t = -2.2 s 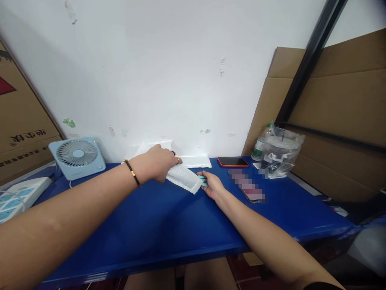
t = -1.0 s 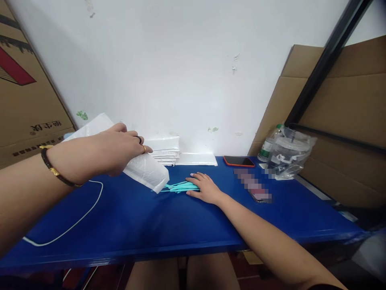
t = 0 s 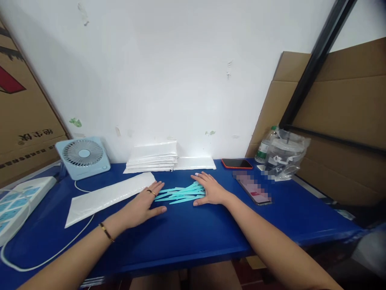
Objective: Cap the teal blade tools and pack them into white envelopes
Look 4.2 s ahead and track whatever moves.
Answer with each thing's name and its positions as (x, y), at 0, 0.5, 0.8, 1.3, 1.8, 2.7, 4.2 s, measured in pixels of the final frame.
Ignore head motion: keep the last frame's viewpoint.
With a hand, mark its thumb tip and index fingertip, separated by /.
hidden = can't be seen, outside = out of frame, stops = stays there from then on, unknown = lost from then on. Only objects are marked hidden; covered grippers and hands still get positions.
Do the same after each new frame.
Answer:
teal blade tool: hidden hidden (185, 190) (181, 183) stops
left hand: (162, 207)/(164, 183) (183, 192)/(184, 183) (183, 190)/(180, 191) (178, 184)/(177, 186) (180, 190)/(177, 193) (186, 190)/(183, 193) (184, 194)/(181, 198)
right hand: (196, 206)/(191, 177) (191, 200)/(188, 182) (195, 187)/(194, 186) (196, 185)/(197, 184) (189, 191)/(190, 189) (195, 189)/(196, 188) (198, 191)/(199, 192)

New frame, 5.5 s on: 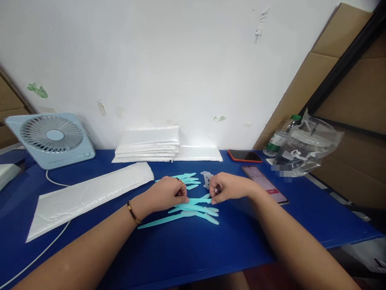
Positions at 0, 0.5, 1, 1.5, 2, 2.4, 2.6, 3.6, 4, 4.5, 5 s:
teal blade tool: (167, 219) (167, 219) (167, 219) (167, 219) (167, 219) (167, 219) (167, 219) (167, 219) (174, 216) (167, 195) (178, 172)
teal blade tool: (197, 213) (197, 213) (197, 213) (197, 213) (197, 213) (197, 213) (197, 213) (175, 182) (185, 182) hidden hidden
teal blade tool: (196, 208) (196, 208) (196, 208) (196, 208) (196, 208) (192, 199) (189, 192) (185, 193) hidden hidden hidden
clear plastic blade cap: hidden hidden hidden (190, 217) (190, 217) (190, 217) (190, 217) (190, 217) (192, 215) (202, 173) (205, 166)
left hand: (191, 199)/(183, 201) (185, 189)/(179, 186) (182, 185)/(178, 184) (186, 191)/(180, 193) (180, 186)/(176, 182) (187, 197)/(182, 199) (184, 186)/(179, 189) (176, 183)/(173, 183) (175, 216)/(174, 215) (179, 190)/(173, 193) (180, 172)/(178, 181)
right hand: (214, 205)/(215, 199) (209, 194)/(208, 188) (208, 184)/(210, 181) (208, 196)/(208, 194) (211, 181)/(210, 179) (212, 202)/(209, 196) (210, 193)/(209, 191) (211, 181)/(210, 180) (207, 188)/(203, 186) (209, 178)/(204, 176) (211, 165)/(208, 163)

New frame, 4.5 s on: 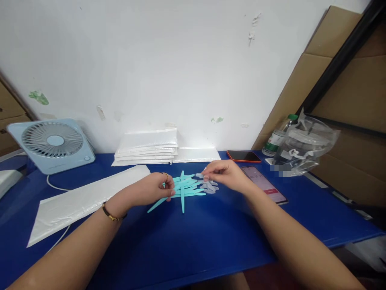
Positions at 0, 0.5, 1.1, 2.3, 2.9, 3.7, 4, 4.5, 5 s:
teal blade tool: (166, 197) (176, 174) (183, 179) (184, 181) (184, 181) (184, 181) hidden hidden hidden
teal blade tool: hidden hidden hidden hidden (183, 188) (184, 185) (181, 180) (186, 177) (186, 177)
clear plastic blade cap: (200, 175) (203, 167) (195, 177) hidden hidden hidden hidden hidden hidden
left hand: (177, 192)/(172, 195) (178, 174)/(176, 183) (183, 180)/(182, 183) (183, 190)/(184, 189) (179, 188)/(176, 189) (181, 185)/(178, 187) (182, 185)/(181, 182) (180, 189)/(177, 190) (180, 186)/(177, 192)
right hand: (206, 179)/(202, 177) (209, 166)/(206, 165) (199, 176)/(195, 174) (208, 179)/(207, 178) (204, 183)/(203, 181) (199, 186)/(196, 185) (202, 182)/(198, 182) (210, 182)/(205, 181) (209, 183)/(208, 184)

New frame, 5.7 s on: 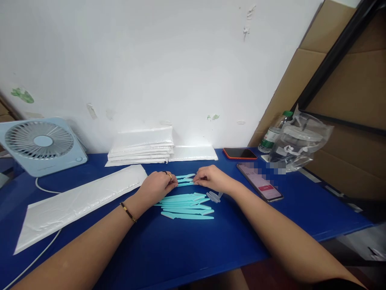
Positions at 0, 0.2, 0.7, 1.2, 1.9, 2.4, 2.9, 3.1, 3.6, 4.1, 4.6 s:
teal blade tool: hidden (181, 196) (182, 189) (181, 186) (182, 183) hidden hidden hidden hidden hidden hidden
teal blade tool: hidden hidden hidden hidden (181, 194) (181, 190) (181, 190) (180, 190) (184, 185) hidden hidden
clear plastic blade cap: hidden hidden (228, 196) (228, 196) (228, 196) (228, 196) (228, 196) (228, 196) (227, 196) (212, 196) (188, 197)
left hand: (177, 184)/(176, 187) (180, 189)/(180, 187) (175, 190)/(172, 194) (176, 186)/(173, 189) (178, 192)/(172, 196) (178, 189)/(173, 195) (176, 187)/(175, 191) (177, 188)/(176, 192) (182, 196)/(179, 194) (180, 196)/(176, 197) (181, 194)/(177, 196)
right hand: (197, 183)/(194, 184) (207, 189)/(201, 190) (210, 189)/(207, 188) (200, 184)/(196, 185) (209, 190)/(208, 187) (203, 191)/(202, 187) (199, 190)/(197, 186) (194, 190)/(192, 186) (228, 199)/(222, 193) (216, 196)/(211, 192) (199, 194)/(201, 190)

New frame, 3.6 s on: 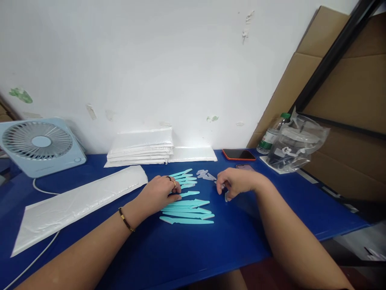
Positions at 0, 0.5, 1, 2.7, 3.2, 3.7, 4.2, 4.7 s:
teal blade tool: (184, 194) (182, 195) (182, 194) (178, 191) (178, 189) (179, 187) (180, 185) (177, 182)
clear plastic blade cap: (227, 197) (211, 196) (187, 197) hidden hidden hidden hidden hidden
clear plastic blade cap: hidden hidden hidden (217, 187) (217, 187) (217, 187) (210, 177) (204, 168)
left hand: (181, 197)/(179, 195) (180, 197)/(176, 198) (181, 195)/(176, 197) (184, 203)/(181, 197) (182, 213)/(177, 210) (181, 204)/(177, 204) (180, 184)/(175, 191) (180, 178)/(173, 189)
right hand: (228, 200)/(221, 194) (215, 197)/(210, 193) (199, 195)/(200, 191) unknown

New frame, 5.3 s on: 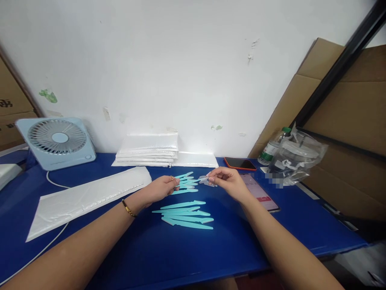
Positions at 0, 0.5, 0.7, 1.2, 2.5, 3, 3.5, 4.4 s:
teal blade tool: hidden hidden hidden (183, 206) (183, 206) (185, 190) (185, 185) (185, 189)
clear plastic blade cap: hidden hidden hidden (209, 188) (209, 188) (209, 191) (203, 181) hidden
left hand: (183, 179)/(177, 191) (184, 180)/(176, 191) (183, 180)/(177, 192) (184, 199)/(182, 194) (182, 196)/(181, 193) (183, 190)/(181, 194) (184, 180)/(177, 194) (179, 195)/(181, 190)
right hand: (211, 180)/(209, 178) (211, 181)/(209, 178) (204, 185)/(201, 183) (213, 183)/(214, 182) (212, 181)/(212, 182) (213, 192)/(207, 189) (208, 180)/(211, 176) (214, 181)/(210, 180)

